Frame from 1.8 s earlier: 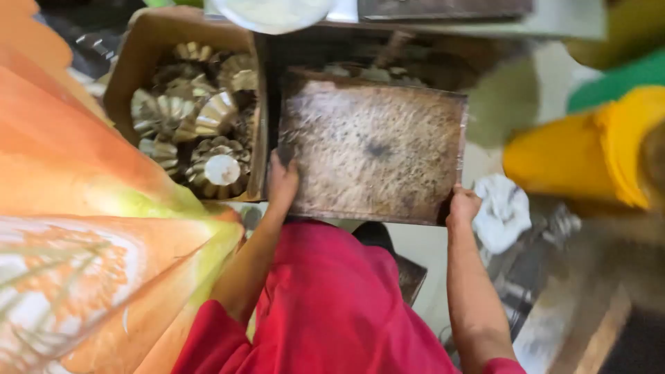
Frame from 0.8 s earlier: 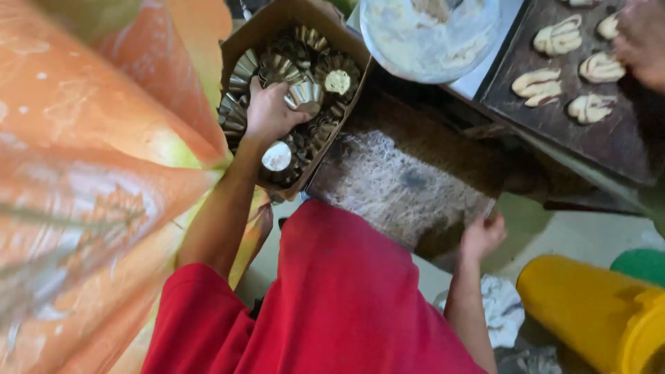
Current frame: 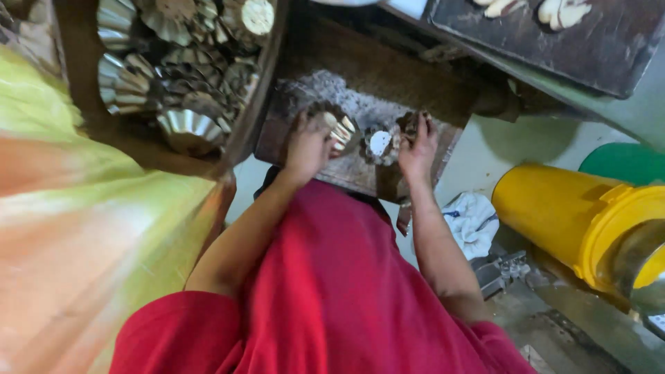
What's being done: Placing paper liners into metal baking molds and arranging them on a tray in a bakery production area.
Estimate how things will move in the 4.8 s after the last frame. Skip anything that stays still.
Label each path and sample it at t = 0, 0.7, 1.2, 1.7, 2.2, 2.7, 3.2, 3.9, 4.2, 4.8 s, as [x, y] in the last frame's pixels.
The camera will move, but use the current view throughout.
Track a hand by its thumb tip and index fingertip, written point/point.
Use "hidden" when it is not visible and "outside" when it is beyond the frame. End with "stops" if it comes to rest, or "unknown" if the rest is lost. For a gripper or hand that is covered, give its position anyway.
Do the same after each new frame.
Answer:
fluted metal mold: hidden [332, 99] [349, 71] [338, 59] [328, 66] stops
fluted metal mold: [332, 129] [360, 131] [360, 131] [376, 82] [377, 61] stops
fluted metal mold: [380, 143] [388, 140] [409, 116] [407, 115] [403, 101] [410, 86] stops
rusty fluted metal mold: [412, 126] [454, 94] stops
fluted metal mold: hidden hidden [303, 86] [291, 103] [291, 103] [301, 108] [308, 113] stops
left hand: [337, 141]/[332, 132] [344, 120]/[329, 79] [329, 106]/[300, 66] [336, 101]/[335, 77] [338, 110]/[342, 82] [312, 139]/[296, 101] [314, 138]/[317, 116] [144, 51]/[179, 37] [167, 74]/[215, 31] [213, 62]/[213, 54]
right hand: [402, 139]/[421, 113] [377, 171]/[379, 146] [383, 139]/[387, 119] [351, 122]/[364, 97] [375, 128]/[389, 109] [414, 121]/[434, 98] [368, 145]/[374, 119] [378, 139]/[383, 113] stops

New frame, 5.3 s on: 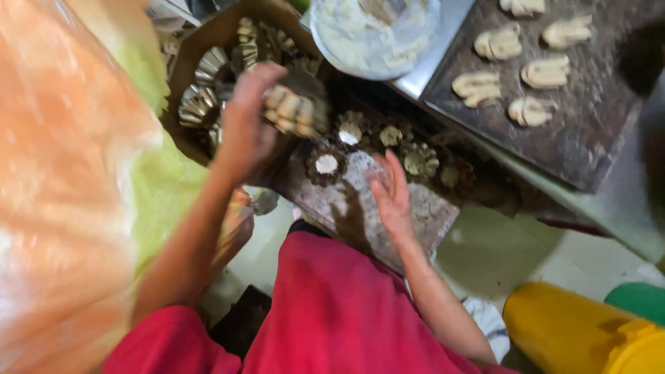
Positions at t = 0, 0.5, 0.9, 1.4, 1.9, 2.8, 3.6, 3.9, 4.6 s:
fluted metal mold: hidden [411, 224] [435, 218] stops
fluted metal mold: hidden hidden hidden [409, 212] [399, 197] stops
fluted metal mold: hidden hidden hidden hidden hidden [416, 232] [398, 239] stops
fluted metal mold: [294, 106] [364, 207] [375, 206] [373, 208] [350, 207] [338, 213] [295, 186] stops
fluted metal mold: hidden hidden hidden hidden hidden hidden [358, 200] [361, 200] [363, 213]
left hand: [265, 123]/[285, 74] [366, 197]/[358, 184] [370, 200]/[364, 190] [369, 205]/[366, 197] [340, 201]/[335, 194] [335, 206]/[327, 198] [292, 192]/[287, 169] [322, 230]/[329, 217] [324, 230]/[325, 221]
right hand: [373, 183]/[390, 154] [433, 210]/[424, 211] [460, 215]/[479, 207] [417, 212]/[418, 197] [418, 212]/[432, 194] [428, 237]/[434, 220] [351, 217]/[352, 202] [349, 222]/[350, 212] [350, 235]/[351, 216]

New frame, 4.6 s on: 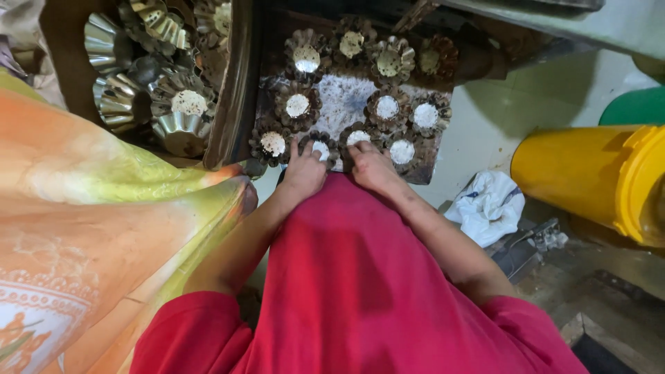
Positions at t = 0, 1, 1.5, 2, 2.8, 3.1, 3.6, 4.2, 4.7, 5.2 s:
fluted metal mold: [297, 105] [297, 105] [297, 105] [297, 105] [297, 105] [297, 105] [297, 105] [297, 105] [294, 103] [287, 91]
fluted metal mold: [402, 152] [407, 150] [400, 146] [418, 148] [413, 160] stops
fluted metal mold: [272, 143] [274, 140] [310, 144] [338, 139] [327, 146] stops
fluted metal mold: [357, 140] [341, 93] stops
fluted metal mold: [318, 152] [349, 140] [349, 140] [349, 140] [367, 149] [367, 148] [368, 146] [366, 148] stops
fluted metal mold: hidden hidden hidden hidden hidden [125, 95] [225, 103] [277, 146] stops
left hand: [326, 175]/[322, 166] [302, 153]/[292, 140] [333, 166]/[331, 148] [357, 163]/[358, 151] [173, 91]/[177, 82] [148, 86]/[150, 84] [158, 103]/[169, 108] [271, 168]/[266, 164] [325, 128]/[318, 107] [351, 125]/[355, 103]
right hand: [355, 168]/[347, 149] [380, 167]/[379, 151] [388, 164]/[390, 157] [396, 163]/[398, 142] [370, 157]/[359, 145] [372, 160]/[360, 144] [376, 157]/[364, 143] [375, 157]/[365, 145] [381, 153]/[373, 141] [401, 139]/[403, 110]

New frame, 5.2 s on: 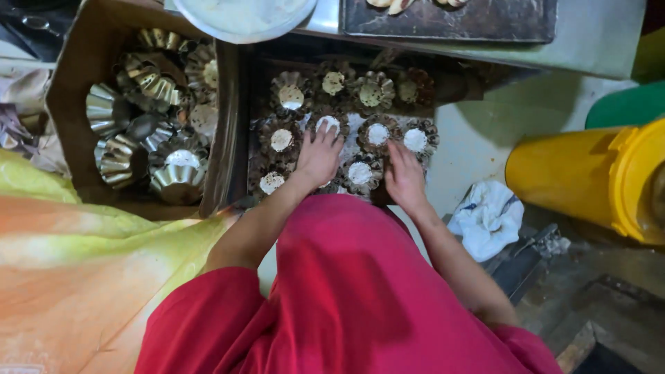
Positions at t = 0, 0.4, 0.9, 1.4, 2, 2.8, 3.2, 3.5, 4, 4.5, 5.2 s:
fluted metal mold: [417, 139] [417, 139] [412, 137] [399, 140] [405, 136] [397, 150] [397, 155] [396, 153] [397, 149] [403, 146] hidden
fluted metal mold: [377, 134] [360, 133] stops
fluted metal mold: [327, 127] [314, 132] stops
white paper liner: hidden hidden hidden hidden hidden hidden hidden hidden outside outside [399, 114]
left hand: [340, 157]/[342, 137] [326, 152]/[323, 146] [327, 113]/[321, 108] [321, 114]/[318, 108] [290, 153]/[285, 142] [249, 35]/[248, 35] [273, 38]/[276, 36] [283, 42]/[292, 47] outside outside [393, 93]/[379, 92]
right hand: [388, 168]/[387, 141] [346, 161]/[345, 142] [391, 154]/[396, 130] [412, 129]/[418, 102] [390, 136]/[379, 116] [400, 159]/[400, 133] [404, 160]/[406, 132] [401, 160]/[403, 131] [407, 152]/[412, 128] [405, 159]/[414, 141] [437, 91]/[394, 81]

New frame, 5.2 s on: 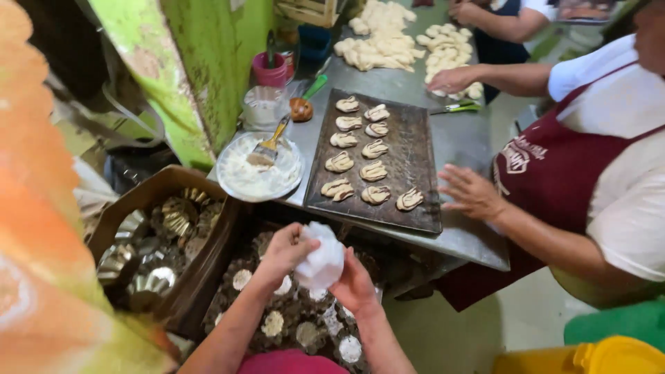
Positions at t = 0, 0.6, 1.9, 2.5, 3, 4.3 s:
white paper liner: [319, 256] [284, 236] [249, 193] [254, 194] [243, 187] [183, 237]
white paper liner: hidden [299, 261] [250, 301] [235, 296] [205, 277] [282, 94]
left hand: [317, 243]/[310, 241] [283, 215]/[273, 225] [237, 180]/[241, 188] [235, 187]/[241, 193] [221, 180]/[225, 191] [172, 228]/[184, 233]
right hand: [349, 248]/[325, 240] [322, 270]/[313, 267] [240, 310]/[237, 304] [243, 288]/[238, 284] [192, 314]/[193, 275] [299, 91]/[287, 75]

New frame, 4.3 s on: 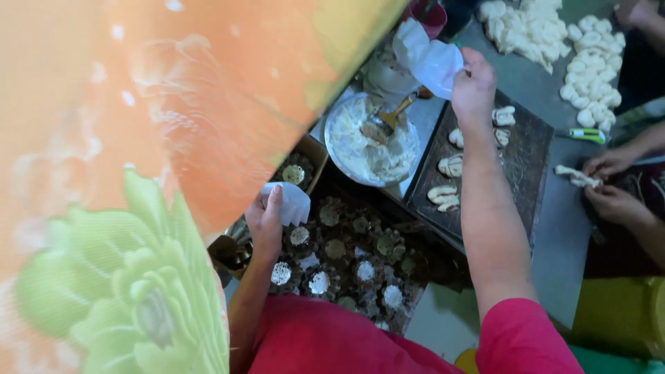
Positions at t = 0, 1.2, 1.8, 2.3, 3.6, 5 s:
white paper liner: [286, 203] [313, 205] [379, 253] [372, 297] [363, 304] [373, 304]
white paper liner: [439, 69] [395, 141] [437, 268] [418, 331] [402, 333] hidden
white paper liner bunch: [410, 44] [410, 44] hidden hidden hidden [435, 65]
left hand: [275, 188]/[282, 195] [305, 192]/[308, 206] [366, 246]/[368, 245] [364, 315]/[362, 313] [366, 311]/[367, 310] [415, 50]/[424, 55]
right hand: [463, 74]/[457, 49] [401, 126]/[400, 122] [405, 282]/[399, 279] [405, 355]/[404, 348] [384, 341]/[387, 332] [396, 313]/[396, 302]

